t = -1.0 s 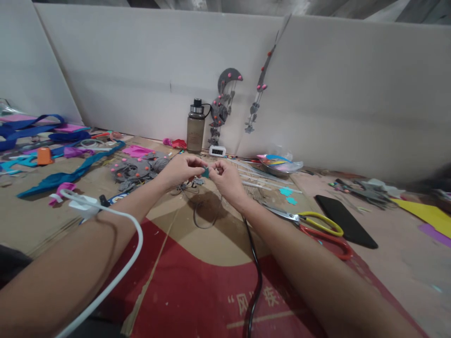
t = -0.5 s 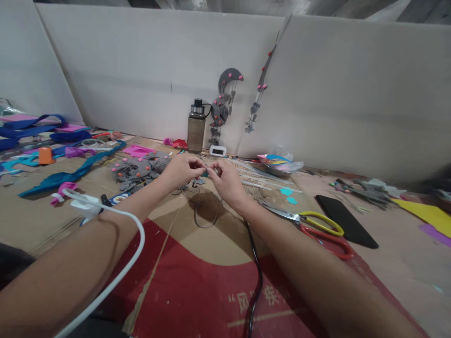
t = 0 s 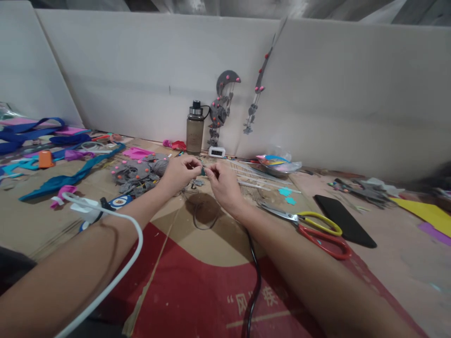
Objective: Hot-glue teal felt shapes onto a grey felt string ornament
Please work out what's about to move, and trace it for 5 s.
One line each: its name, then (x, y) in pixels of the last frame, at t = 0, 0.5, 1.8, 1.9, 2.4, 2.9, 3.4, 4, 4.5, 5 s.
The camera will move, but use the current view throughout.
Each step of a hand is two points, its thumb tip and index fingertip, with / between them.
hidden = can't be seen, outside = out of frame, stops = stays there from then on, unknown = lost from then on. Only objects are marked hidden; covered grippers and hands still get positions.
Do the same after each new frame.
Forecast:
grey felt string ornament with teal shape: (201, 177) (190, 174) (184, 172) (184, 171) (187, 172) stops
blue hot glue gun: hidden (229, 181) (229, 181) (225, 179) (229, 161) (217, 153) (215, 157) stops
left hand: (200, 168)/(202, 170) (188, 155)/(188, 157) (182, 153)/(180, 156) (182, 154)/(180, 156) (185, 156)/(182, 160) (187, 155)/(186, 159) (191, 154)/(188, 159) stops
right hand: (206, 169)/(207, 175) (202, 174)/(198, 178) (229, 171)/(235, 180) (224, 184)/(235, 191) (228, 174)/(227, 173) (215, 172)/(211, 166) (212, 175)/(210, 171) stops

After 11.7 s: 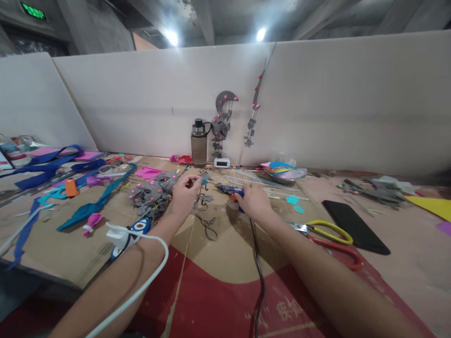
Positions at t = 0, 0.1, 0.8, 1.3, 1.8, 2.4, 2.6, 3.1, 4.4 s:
left hand: (200, 180)/(201, 181) (201, 181)/(203, 182) (201, 181)/(203, 177) (203, 180)/(204, 179) (205, 181)/(205, 182) (206, 182)/(204, 182) (207, 182)/(204, 183) (209, 183)/(209, 181) (202, 183)/(201, 193)
right hand: (236, 193)/(239, 194) (232, 188)/(234, 189) (209, 180)/(209, 182) (209, 180)/(209, 185) (210, 181)/(211, 186) (210, 182)/(212, 187) (210, 182)/(212, 183) (213, 182)/(212, 183) (211, 192)/(210, 195)

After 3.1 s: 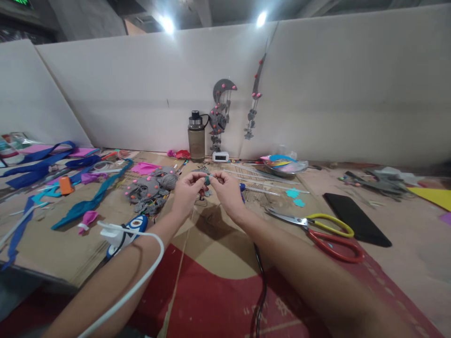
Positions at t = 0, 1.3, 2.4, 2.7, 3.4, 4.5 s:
left hand: (206, 178)/(206, 176) (199, 179)/(198, 189) (201, 186)/(204, 184) (210, 187)/(210, 184) (209, 183)/(207, 184) (200, 179)/(197, 181)
right hand: (210, 177)/(210, 179) (209, 187)/(208, 190) (209, 187)/(207, 188) (210, 185)/(208, 186) (210, 186)/(210, 185) (203, 195)/(199, 197)

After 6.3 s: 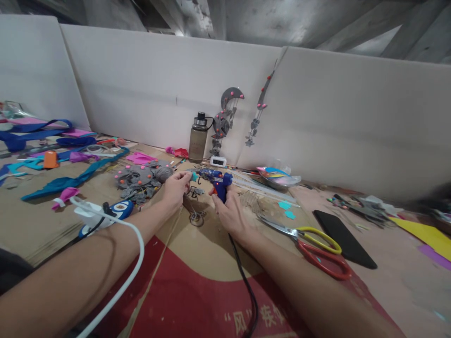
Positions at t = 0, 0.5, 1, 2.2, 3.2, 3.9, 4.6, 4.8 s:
grey felt string ornament with teal shape: (195, 188) (195, 188) (196, 189) (195, 189) (193, 188) (197, 187) (201, 182) (203, 181)
blue hot glue gun: (220, 180) (217, 182) (217, 182) (218, 182) hidden (225, 189) (234, 193) (234, 193)
left hand: (193, 173)/(191, 176) (195, 173)/(192, 177) (195, 173)/(192, 177) (194, 173)/(192, 176) (193, 172)/(190, 176) (198, 172)/(195, 173) (201, 170)/(201, 170) (205, 171)/(202, 173)

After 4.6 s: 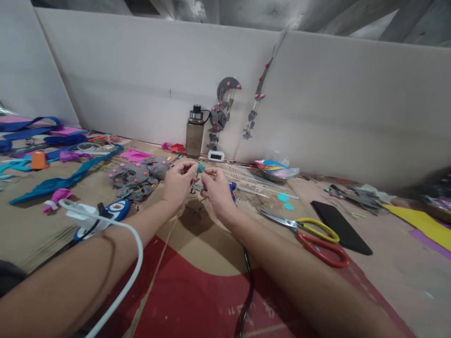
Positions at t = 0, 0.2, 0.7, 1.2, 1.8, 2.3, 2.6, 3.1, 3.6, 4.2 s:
left hand: (199, 166)/(199, 166) (203, 167)/(200, 169) (204, 168)/(203, 171) (206, 169)/(204, 173) (209, 171)/(206, 172) (205, 171)/(202, 172) (207, 172)/(202, 172) (207, 174)/(205, 174) (209, 174)/(207, 175) (207, 178)/(207, 176)
right hand: (202, 173)/(207, 171) (206, 172)/(206, 174) (208, 170)/(208, 173) (209, 171)/(211, 172) (211, 170)/(210, 172) (209, 173)/(210, 171) stops

